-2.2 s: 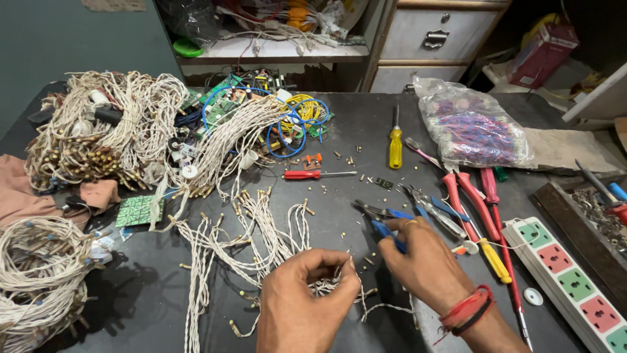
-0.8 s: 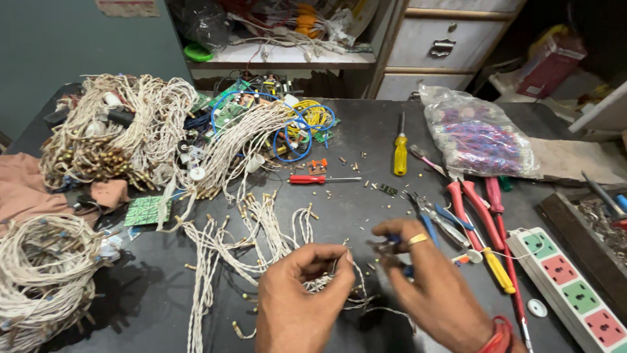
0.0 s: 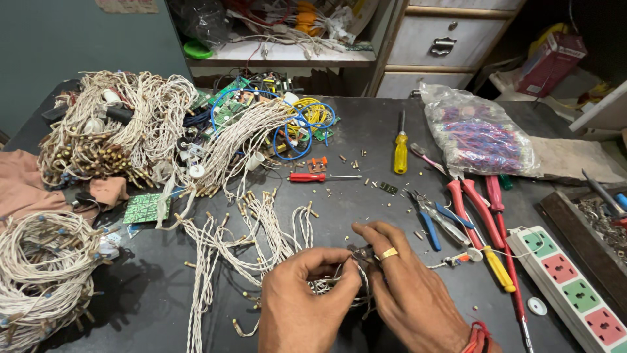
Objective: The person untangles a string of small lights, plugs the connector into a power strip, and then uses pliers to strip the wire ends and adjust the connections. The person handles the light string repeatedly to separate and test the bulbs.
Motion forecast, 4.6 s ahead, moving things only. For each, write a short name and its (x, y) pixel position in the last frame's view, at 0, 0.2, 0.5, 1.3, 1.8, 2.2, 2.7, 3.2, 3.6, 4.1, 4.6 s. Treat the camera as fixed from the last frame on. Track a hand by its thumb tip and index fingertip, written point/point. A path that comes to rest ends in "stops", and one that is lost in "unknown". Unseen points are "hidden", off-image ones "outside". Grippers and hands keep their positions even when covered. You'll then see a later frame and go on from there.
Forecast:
blue-handled wire stripper: (366, 257) (366, 257) (383, 254) (370, 260) (377, 251) (396, 254) (391, 255) (397, 255) (400, 255) (399, 255) (388, 259)
white string of small lights with connector: (319, 277) (320, 278) (322, 278) (322, 278) (323, 278) (321, 278) (315, 278) (307, 274) (307, 274) (314, 277) (315, 276)
left hand: (356, 262)/(346, 249) (356, 262)/(345, 250) (359, 265)/(347, 253) (359, 272)/(351, 254) (361, 271)/(352, 257) (355, 260)/(347, 249) (343, 255)/(336, 230) (332, 247)/(322, 221) (336, 249)/(325, 221) (346, 258)/(341, 242) (347, 258)/(351, 250)
right hand: (374, 273)/(359, 223) (373, 271)/(366, 239) (383, 265)/(382, 241) (376, 274)/(364, 246) (381, 266)/(378, 257) (365, 262)/(362, 257) (365, 259)/(364, 256) (367, 264)/(364, 262) (365, 273)/(367, 272) (379, 260)/(373, 258) (367, 260)/(363, 261)

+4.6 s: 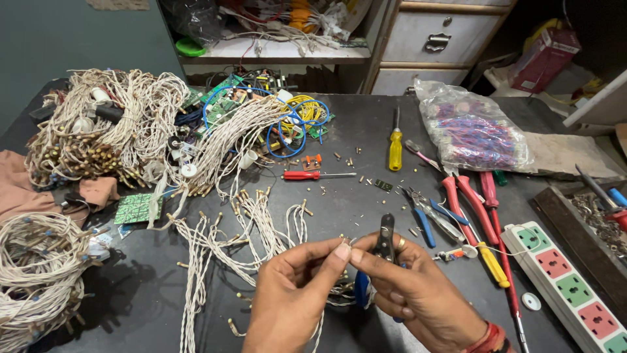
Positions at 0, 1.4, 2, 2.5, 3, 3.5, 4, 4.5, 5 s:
blue-handled wire stripper: (382, 255) (394, 254) (381, 250) (363, 259) (362, 258) (355, 257) (354, 256) (378, 245) (397, 246)
left hand: (341, 255)/(346, 247) (348, 266)/(351, 261) (336, 254)/(337, 252) (335, 253)/(337, 251) (339, 256)/(343, 254) (342, 258)/(345, 255) (342, 258)/(345, 259) (344, 260)/(338, 255) (350, 272)/(343, 256)
right hand: (361, 257)/(358, 257) (362, 258)/(357, 262) (371, 258)/(376, 259) (361, 277)/(353, 247) (359, 274)/(353, 246) (356, 275)/(357, 252) (359, 272)/(365, 261) (362, 249)/(360, 258) (367, 247)/(364, 261)

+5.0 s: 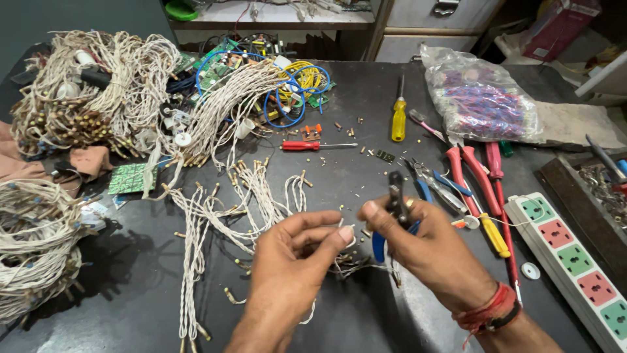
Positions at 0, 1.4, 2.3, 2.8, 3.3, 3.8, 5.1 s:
blue-handled wire stripper: (396, 211) (350, 221) (344, 223) (343, 224) (376, 212) (378, 215) (391, 206)
left hand: (348, 237)/(340, 222) (339, 224)/(341, 224) (338, 227)/(340, 229) (335, 229)/(338, 230) (338, 229)/(339, 232) (347, 232)/(347, 235) (345, 229)/(338, 228)
right hand: (365, 211)/(361, 226) (356, 238)/(350, 219) (351, 240)/(354, 223) (351, 239)/(354, 231) (362, 220)/(358, 220) (366, 218)/(365, 218) (375, 215)/(378, 217)

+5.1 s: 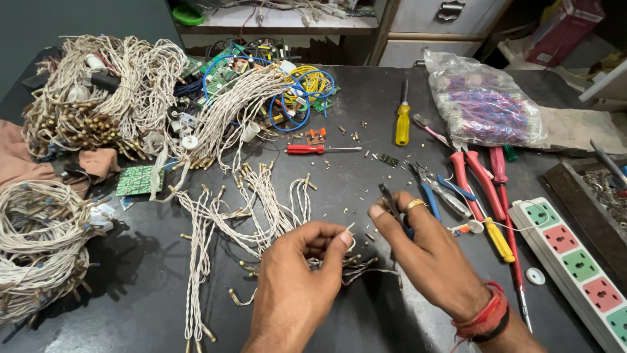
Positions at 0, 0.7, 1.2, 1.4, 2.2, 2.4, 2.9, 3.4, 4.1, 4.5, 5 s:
blue-handled wire stripper: (395, 211) (349, 227) (345, 227) (345, 227) (386, 226) (384, 233) stops
left hand: (348, 233)/(341, 232) (341, 229)/(335, 230) (343, 231)/(336, 233) (343, 230)/(337, 231) (339, 230)/(339, 228) (336, 224)/(341, 225) (333, 221)/(343, 219) (338, 230)/(348, 226) (333, 218)/(329, 221) (338, 221)/(331, 212) (343, 222)/(338, 215)
right hand: (379, 219)/(382, 221) (356, 244)/(353, 219) (353, 246)/(355, 225) (352, 245)/(355, 230) (376, 228)/(385, 207) (355, 240)/(351, 227) (353, 234)/(342, 224) (358, 233)/(354, 228) (369, 223)/(367, 220) (364, 224)/(363, 218) (359, 224)/(357, 227)

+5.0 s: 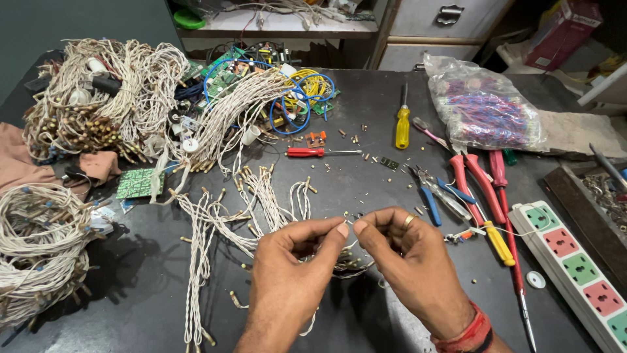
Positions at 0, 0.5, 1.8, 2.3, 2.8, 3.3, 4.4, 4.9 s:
white string of small lights with connector: (312, 255) (313, 255) (315, 256) (312, 258) (315, 258) (315, 259) (319, 260) (321, 263)
left hand: (345, 228)/(339, 220) (349, 232)/(344, 221) (342, 234)/(335, 230) (336, 248)/(330, 238) (338, 251)/(331, 241) (345, 249)/(339, 241) (340, 251)/(340, 242) (342, 254)/(343, 243)
right hand: (361, 230)/(358, 233) (363, 229)/(358, 235) (361, 243)/(355, 221) (359, 258)/(345, 237) (354, 256)/(351, 241) (358, 252)/(358, 240) (359, 251)/(358, 237) (374, 251)/(371, 240)

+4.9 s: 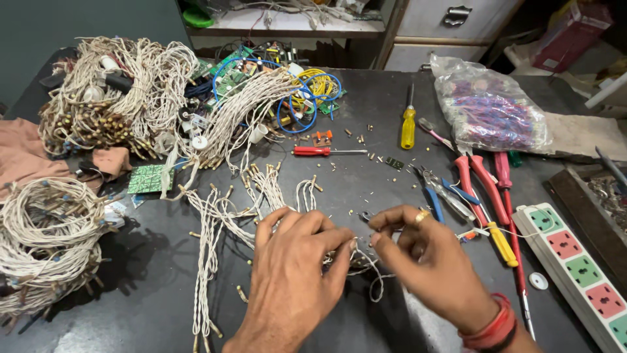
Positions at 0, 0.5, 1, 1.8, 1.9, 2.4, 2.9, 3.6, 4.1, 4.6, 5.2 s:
blue-handled wire stripper: (390, 236) (390, 236) (390, 236) (390, 236) (390, 236) (390, 236) (388, 226) (422, 214) (431, 202) (403, 176) (378, 182)
white string of small lights with connector: (325, 257) (323, 256) (324, 254) (325, 258) (326, 259) (325, 257) (313, 245) (306, 243) (310, 240) (298, 240) (291, 238)
left hand: (346, 248)/(347, 237) (346, 246)/(347, 238) (344, 244)/(343, 237) (353, 251)/(348, 238) (354, 249)/(349, 236) (356, 248)/(355, 234) (354, 250)/(351, 236) (353, 248)/(351, 236) (353, 247)/(353, 236) (385, 274)/(388, 252) (347, 228)/(351, 206)
right hand: (377, 247)/(374, 235) (362, 242)/(368, 239) (366, 244)/(364, 220) (365, 240)/(373, 236) (365, 240)/(373, 237) (375, 223)/(386, 239) (371, 244)/(386, 203) (425, 184)/(426, 180) (442, 179)/(436, 183) (431, 179)/(432, 171) (393, 241)/(383, 233)

